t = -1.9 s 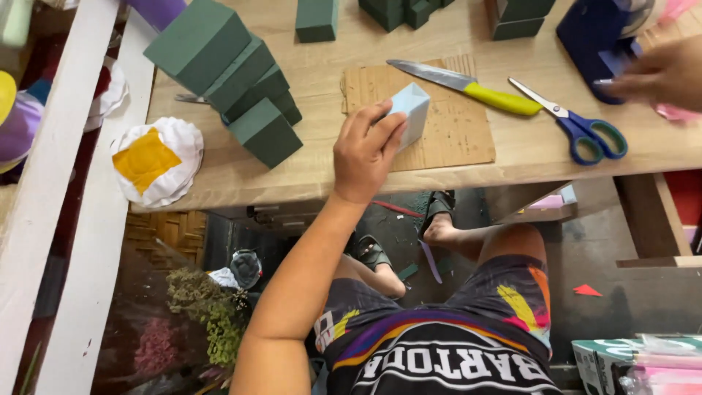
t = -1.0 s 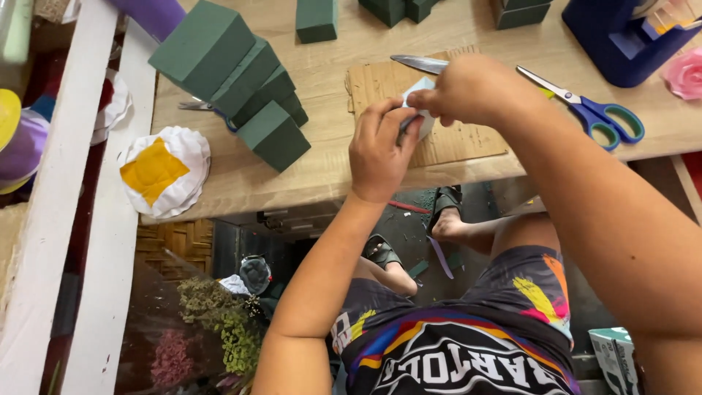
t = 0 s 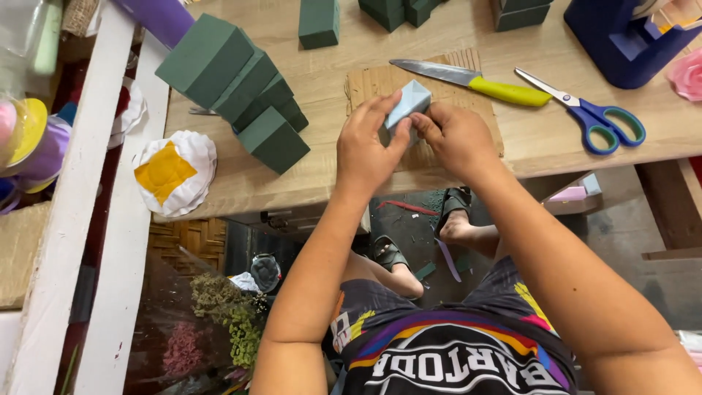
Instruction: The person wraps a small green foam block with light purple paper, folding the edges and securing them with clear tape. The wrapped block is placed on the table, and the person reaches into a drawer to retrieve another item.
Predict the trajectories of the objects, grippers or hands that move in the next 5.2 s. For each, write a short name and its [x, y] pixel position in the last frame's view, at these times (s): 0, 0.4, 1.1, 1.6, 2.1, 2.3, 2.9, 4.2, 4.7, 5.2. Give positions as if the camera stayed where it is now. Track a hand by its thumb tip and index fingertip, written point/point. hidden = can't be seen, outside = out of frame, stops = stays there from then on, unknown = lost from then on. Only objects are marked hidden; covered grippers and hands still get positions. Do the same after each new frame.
left hand: [408, 123]/[400, 94] [416, 120]/[399, 96] [411, 127]/[398, 93] [413, 123]/[380, 88] [418, 120]/[376, 87] [419, 113]/[390, 93] [416, 112]/[385, 101] [419, 120]/[388, 65] [421, 125]/[393, 85] [422, 132]/[393, 90]
right hand: [414, 115]/[426, 132] [441, 119]/[450, 109] outside/[673, 10] outside [685, 49]/outside [606, 74]/[581, 70] [401, 73]/[416, 91] [415, 95]/[424, 110] [417, 97]/[421, 98] [416, 69]/[426, 108]

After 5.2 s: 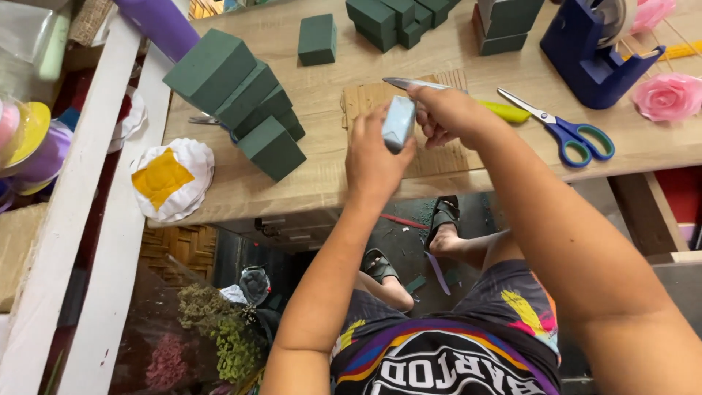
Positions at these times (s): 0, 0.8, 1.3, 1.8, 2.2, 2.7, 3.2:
light blue paper-wrapped block: [398, 123] [399, 135] [399, 135] [400, 133] [396, 141] stops
left hand: [413, 142]/[387, 103] [396, 153]/[374, 128] [396, 153]/[372, 129] [396, 153]/[375, 128] [393, 154]/[372, 125] [392, 153]/[373, 126] [396, 153]/[365, 120]
right hand: [408, 85]/[418, 121] [629, 38]/[654, 46] [652, 72]/[657, 78] [580, 92]/[595, 100] [379, 121]/[401, 124] [373, 127]/[398, 125] [388, 133]/[440, 136]

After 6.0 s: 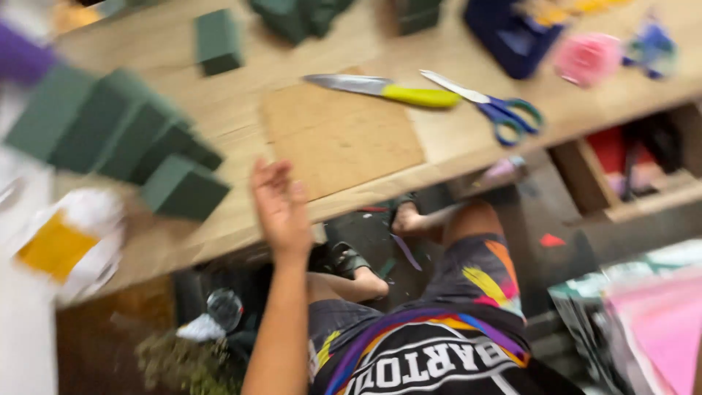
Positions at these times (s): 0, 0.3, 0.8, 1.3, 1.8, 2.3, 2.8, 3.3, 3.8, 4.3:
light purple paper sheet: hidden [628, 181] [628, 181] [628, 181] [628, 181] [625, 158] [631, 183] [616, 160] [649, 148] [638, 149]
left hand: [299, 184]/[262, 162] [301, 184]/[270, 158] [306, 185]/[277, 161] [311, 184]/[285, 161] [315, 179]/[292, 156] [318, 178]/[292, 156] [314, 180]/[288, 158] [310, 183]/[286, 159] [310, 181]/[287, 157] [458, 253]/[422, 159]
right hand: [658, 28]/[649, 25] [666, 144]/[661, 141] [602, 155]/[632, 165] [611, 167]/[629, 145] [612, 192]/[624, 179] [660, 170]/[653, 172] [645, 182]/[644, 175] [624, 175]/[629, 185] outside [592, 195]/[564, 174]

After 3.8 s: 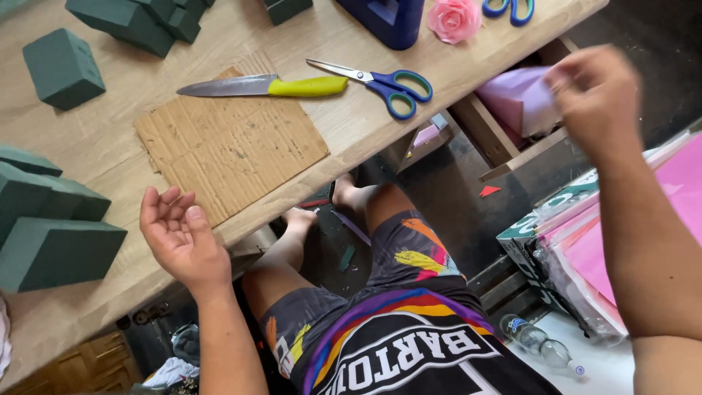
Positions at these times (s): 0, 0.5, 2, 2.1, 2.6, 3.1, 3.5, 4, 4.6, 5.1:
small green foam block: [63, 68] [63, 68] [63, 68] [63, 68] [56, 59] [250, 174] [259, 200] [273, 223] [291, 234] [307, 242]
light purple paper sheet: [522, 99] [486, 112] [305, 187] [317, 172] [339, 204] [327, 231] [308, 249] [322, 267] [333, 250] [350, 273]
left hand: [190, 210]/[153, 192] [342, 256]/[285, 167] [208, 162]/[208, 151] [127, 118]/[135, 119] [87, 67]/outside [256, 227]/[169, 182] [270, 247]/[196, 215] [277, 270]/[206, 207] [274, 256]/[256, 214] [278, 263]/[265, 217]
right hand: [567, 72]/[571, 68] [460, 165]/[433, 149] [303, 143]/[298, 140] [317, 123]/[317, 130] [346, 161]/[372, 171] [306, 164]/[310, 170] [301, 195]/[286, 190] [298, 239]/[287, 198] [351, 221]/[320, 209] [355, 242]/[326, 224]

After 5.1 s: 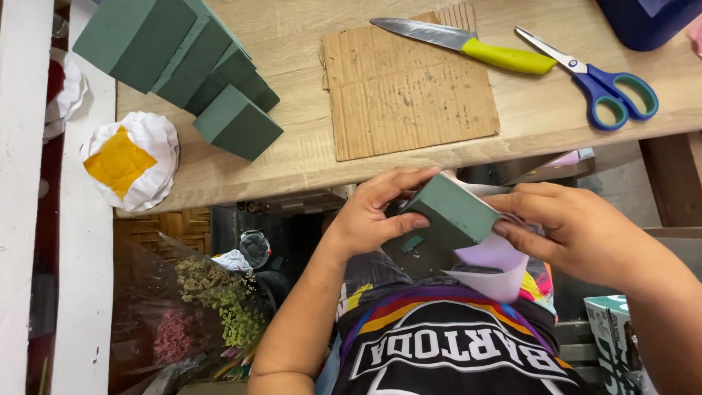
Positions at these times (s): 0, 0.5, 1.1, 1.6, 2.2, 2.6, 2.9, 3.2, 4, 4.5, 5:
small green foam block: [448, 213] [449, 214] [447, 212] [447, 215] [422, 182] [412, 169] [409, 142] [434, 134] [440, 116] [431, 110] [440, 185]
light purple paper sheet: [491, 261] [507, 261] [504, 253] [504, 255] [495, 225] [499, 210] [498, 191] [484, 220] [455, 201] [477, 185] [499, 192]
left hand: [427, 220]/[435, 172] [427, 219]/[437, 172] [426, 218]/[435, 171] [426, 221]/[435, 174] [402, 194]/[399, 155] [395, 184]/[386, 144] [395, 162]/[373, 125] [420, 158]/[391, 120] [435, 155]/[398, 124] [426, 171]/[414, 126] [454, 195]/[441, 120]
right hand: [503, 234]/[477, 204] [501, 234]/[477, 208] [499, 231]/[475, 200] [498, 234]/[474, 204] [519, 213]/[515, 203] [538, 204]/[539, 193] [551, 213]/[553, 202] [505, 233]/[508, 228] [464, 218]/[466, 205] [462, 198]/[465, 145] [509, 184]/[475, 159]

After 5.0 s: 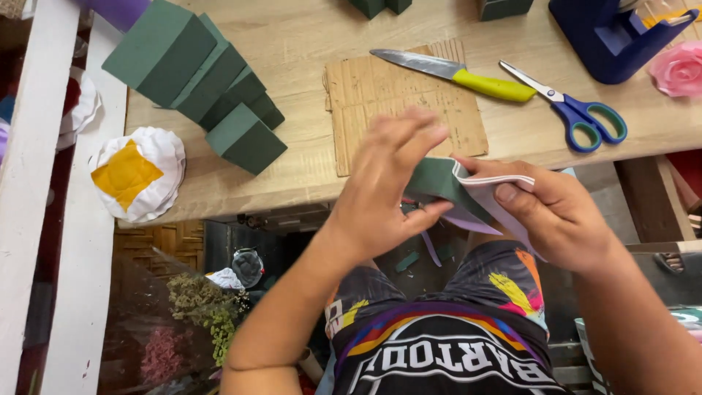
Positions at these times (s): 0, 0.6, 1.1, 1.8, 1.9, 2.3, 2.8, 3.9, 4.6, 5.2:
small green foam block: [442, 187] [447, 170] [453, 193] [456, 206] [456, 209] [450, 207] [446, 202] [464, 222] [449, 204] [460, 193]
light purple paper sheet: [491, 200] [484, 192] [474, 192] [475, 203] [477, 206] [476, 206] [469, 200] [486, 219] [469, 201] [471, 198]
left hand: [451, 203]/[441, 134] [468, 186]/[468, 136] [448, 192]/[446, 172] [454, 191]/[452, 177] [450, 188]/[449, 179] [427, 185]/[425, 178] [425, 183]/[424, 179] [426, 189]/[432, 186] [425, 192]/[415, 188] [440, 205]/[430, 167]
right hand: [500, 193]/[470, 172] [493, 170]/[479, 158] [489, 206]/[478, 164] [498, 181]/[474, 179] [489, 187]/[476, 175] [502, 200]/[511, 131] [490, 211]/[483, 171] [516, 197]/[497, 190] [537, 203]/[493, 203] [474, 203]/[462, 153]

